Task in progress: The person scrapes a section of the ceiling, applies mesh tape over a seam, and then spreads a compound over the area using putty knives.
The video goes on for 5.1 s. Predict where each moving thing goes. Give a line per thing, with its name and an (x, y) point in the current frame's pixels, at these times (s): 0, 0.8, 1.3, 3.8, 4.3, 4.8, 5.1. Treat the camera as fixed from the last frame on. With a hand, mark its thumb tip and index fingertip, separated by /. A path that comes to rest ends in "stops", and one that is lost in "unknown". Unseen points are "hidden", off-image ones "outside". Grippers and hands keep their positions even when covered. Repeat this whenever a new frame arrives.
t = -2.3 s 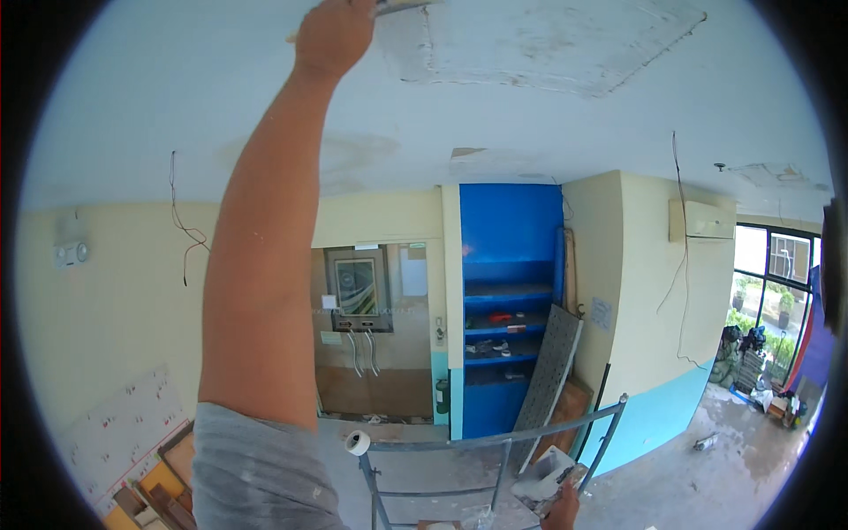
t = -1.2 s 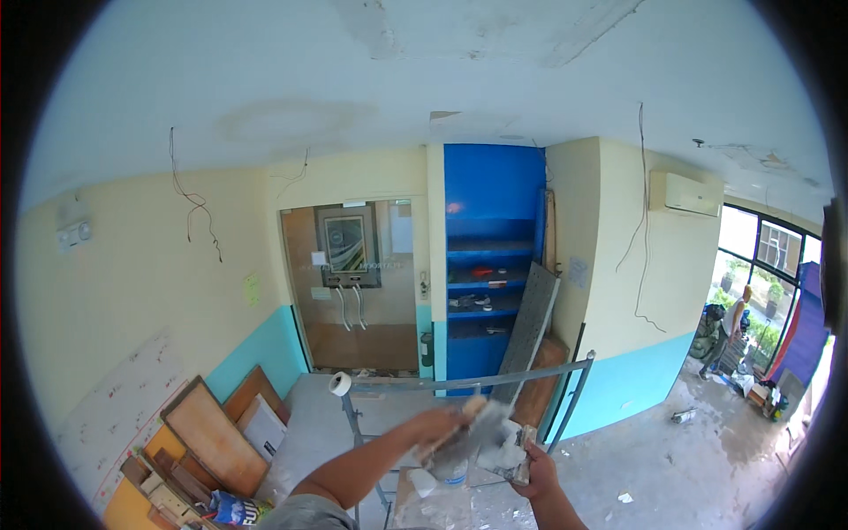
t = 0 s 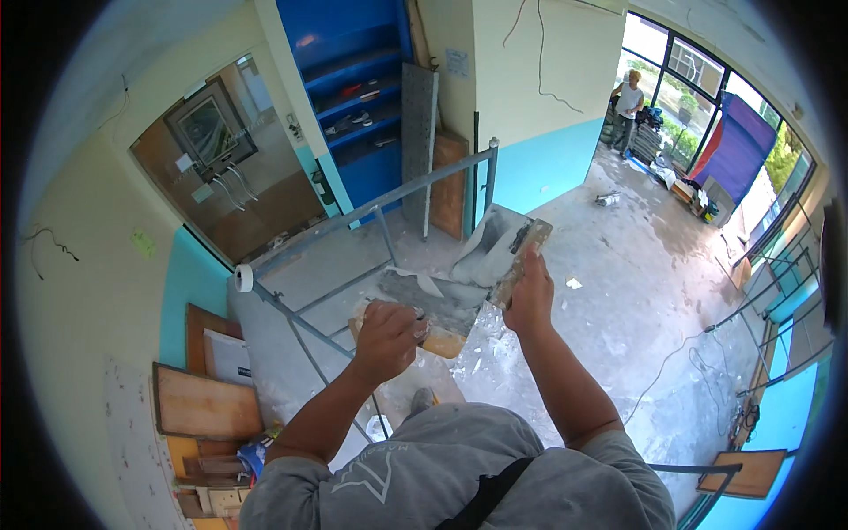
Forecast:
wide putty knife with wooden grip: (424, 310) (383, 206) (401, 290) hidden hidden hidden hidden
smaller putty knife with wooden grip: (501, 254) (456, 262) (454, 274) (556, 309) (573, 307) (542, 297) (542, 297)
left hand: (413, 336)/(425, 325) (375, 232)/(366, 213) (402, 255)/(407, 260) unknown
right hand: (534, 246)/(516, 238) (482, 248)/(469, 252) (478, 257)/(458, 259) (561, 331)/(568, 309) (572, 330)/(578, 316) (550, 321)/(554, 310) (548, 319)/(552, 307)

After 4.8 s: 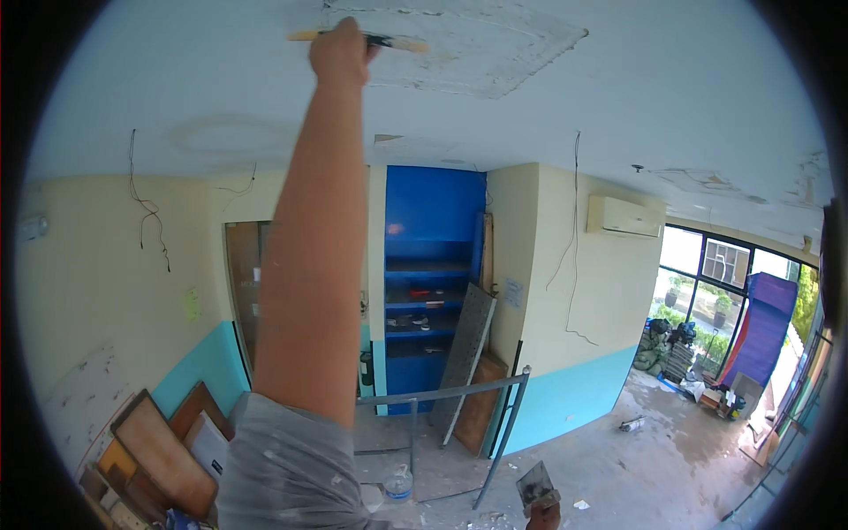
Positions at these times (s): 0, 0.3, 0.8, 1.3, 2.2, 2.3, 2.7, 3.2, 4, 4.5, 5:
wide putty knife with wooden grip: (363, 40) (373, 2) (301, 14) (478, 15) (335, 96) (324, 76) (338, 39) (284, 38) (487, 466) (468, 483) (456, 490)
smaller putty knife with wooden grip: (537, 488) (536, 486) (547, 498) (565, 512) (559, 508) (556, 503) (539, 492) (519, 487) (536, 474) (516, 492) (510, 499)
left hand: (371, 25)/(365, 29) outside (324, 23)/(311, 29) (503, 23)/(481, 24) (319, 78)/(319, 80) (315, 64)/(319, 68) (325, 27)/(322, 26) (297, 43)/(281, 32) (479, 478)/(488, 461) (453, 492)/(465, 479) (430, 499)/(444, 487)
right hand: (538, 506)/(545, 500) (536, 502)/(543, 496) (548, 515)/(554, 508) (561, 528)/(564, 523) (566, 516)/(566, 512) (563, 513)/(562, 511) (545, 501)/(546, 499) (529, 497)/(530, 491) (554, 469)/(543, 462) (537, 487)/(525, 482) (532, 494)/(518, 489)

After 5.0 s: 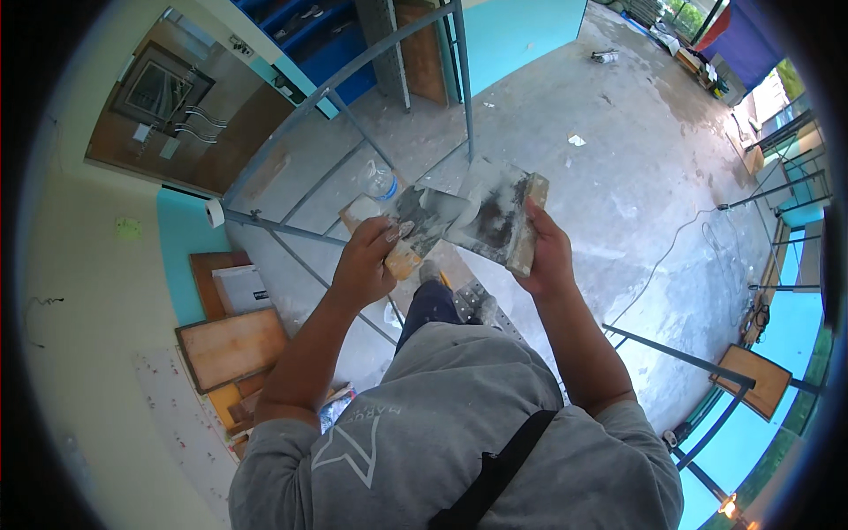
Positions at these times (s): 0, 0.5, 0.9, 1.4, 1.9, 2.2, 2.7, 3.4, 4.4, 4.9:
wide putty knife with wooden grip: (419, 227) (427, 223) (422, 212) (396, 144) (447, 180) (450, 193) (488, 186) (592, 264) hidden hidden
smaller putty knife with wooden grip: (500, 215) (503, 221) (504, 216) (513, 207) (465, 233) (491, 248) (539, 244) (635, 319) hidden hidden
left hand: (394, 257)/(399, 234) (399, 248)/(406, 227) (396, 232)/(401, 212) (379, 143)/(384, 131) (454, 148)/(461, 165) (465, 166)/(468, 178) (496, 156)/(499, 165) (584, 229)/(610, 248) unknown
right hand: (532, 201)/(505, 192) (535, 214)/(511, 203) (537, 217)/(515, 203) (541, 209)/(521, 190) (490, 224)/(469, 211) (518, 256)/(503, 237) (567, 263)/(558, 238) (621, 335)/(638, 338) unknown

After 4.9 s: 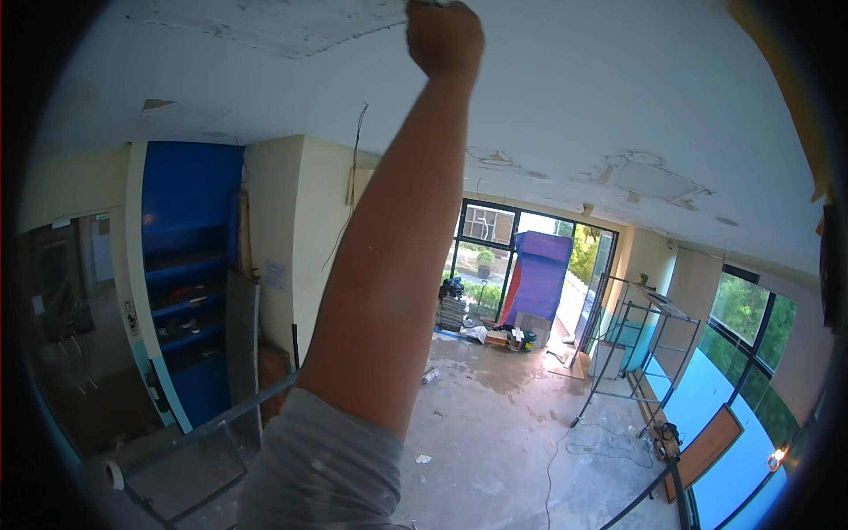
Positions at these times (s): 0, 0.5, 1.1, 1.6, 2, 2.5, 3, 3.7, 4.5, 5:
wide putty knife with wooden grip: (432, 4) hidden hidden outside hidden hidden hidden (479, 458) (412, 469) (434, 473)
smaller putty knife with wooden grip: hidden hidden hidden hidden hidden hidden outside (533, 467) (474, 484) (478, 476)
left hand: (452, 0)/(431, 7) outside outside outside outside outside (494, 50)/(480, 39) (473, 465)/(481, 447) (410, 446)/(418, 453) (420, 455)/(439, 462)

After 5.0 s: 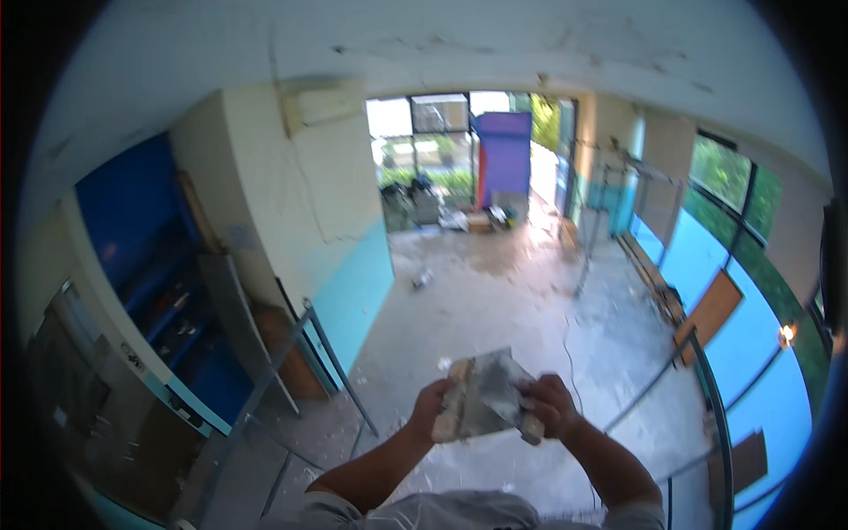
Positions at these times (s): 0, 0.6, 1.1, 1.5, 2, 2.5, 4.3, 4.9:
wide putty knife with wooden grip: (469, 397) hidden hidden hidden hidden outside hidden hidden
smaller putty knife with wooden grip: (518, 394) (540, 402) (556, 391) (554, 392) (562, 399) hidden hidden (518, 413)
right hand: (520, 412)/(527, 399) (544, 413)/(547, 406) (562, 403)/(563, 400) (564, 408)/(565, 408) (574, 419)/(577, 420) (604, 450)/(609, 439) (581, 428)/(579, 421) (544, 401)/(530, 403)

